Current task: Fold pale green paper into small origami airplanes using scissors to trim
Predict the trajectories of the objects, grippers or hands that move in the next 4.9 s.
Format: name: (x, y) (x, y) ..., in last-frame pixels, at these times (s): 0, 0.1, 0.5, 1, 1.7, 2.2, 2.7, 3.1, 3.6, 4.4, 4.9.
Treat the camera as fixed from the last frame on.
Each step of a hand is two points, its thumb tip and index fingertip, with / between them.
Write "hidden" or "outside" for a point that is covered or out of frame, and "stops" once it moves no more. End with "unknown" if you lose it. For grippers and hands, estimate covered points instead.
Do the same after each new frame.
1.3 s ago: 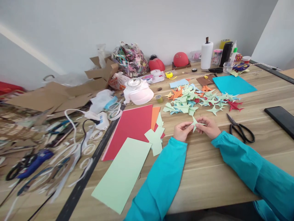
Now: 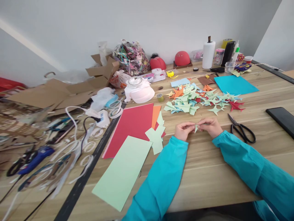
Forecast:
right hand: (196, 127)/(197, 125) (196, 127)/(197, 125) (197, 125)/(197, 119) (197, 127)/(196, 124) (196, 127)/(196, 126) (196, 128)/(197, 125) (196, 129)/(198, 125) (198, 127)/(197, 125) stops

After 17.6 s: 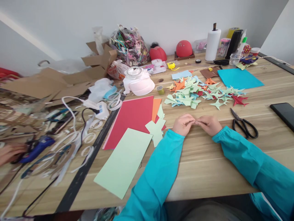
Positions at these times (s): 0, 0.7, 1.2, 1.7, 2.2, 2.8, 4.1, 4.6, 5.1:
left hand: (195, 121)/(196, 123) (194, 119)/(193, 116) (198, 123)/(196, 124) (194, 120)/(194, 119) (194, 119)/(195, 118) (200, 125)/(198, 116) (198, 119)/(196, 117) (198, 120)/(196, 120) (197, 119)/(194, 118)
right hand: (195, 123)/(193, 124) (197, 120)/(195, 123) (194, 126)/(192, 123) (197, 121)/(196, 122) (197, 121)/(193, 120) (196, 120)/(194, 122) (196, 122)/(197, 120) (195, 123)/(197, 117) (196, 121)/(200, 119)

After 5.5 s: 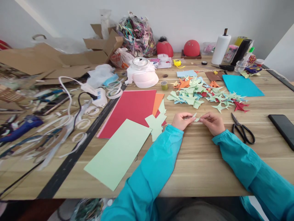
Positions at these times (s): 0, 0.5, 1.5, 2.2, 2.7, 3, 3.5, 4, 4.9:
left hand: (198, 118)/(195, 118) (196, 117)/(196, 117) (196, 119)/(196, 119) (196, 118)/(195, 117) (197, 119)/(196, 119) (197, 120)/(196, 118) (198, 121)/(199, 123) (199, 122)/(200, 125) (197, 117)/(196, 117)
right hand: (199, 119)/(201, 119) (201, 118)/(200, 120) (198, 122)/(197, 119) (198, 121)/(199, 121) (197, 123)/(200, 123) (200, 119)/(201, 120) (202, 117)/(204, 119) (202, 119)/(205, 119) (204, 115)/(203, 113)

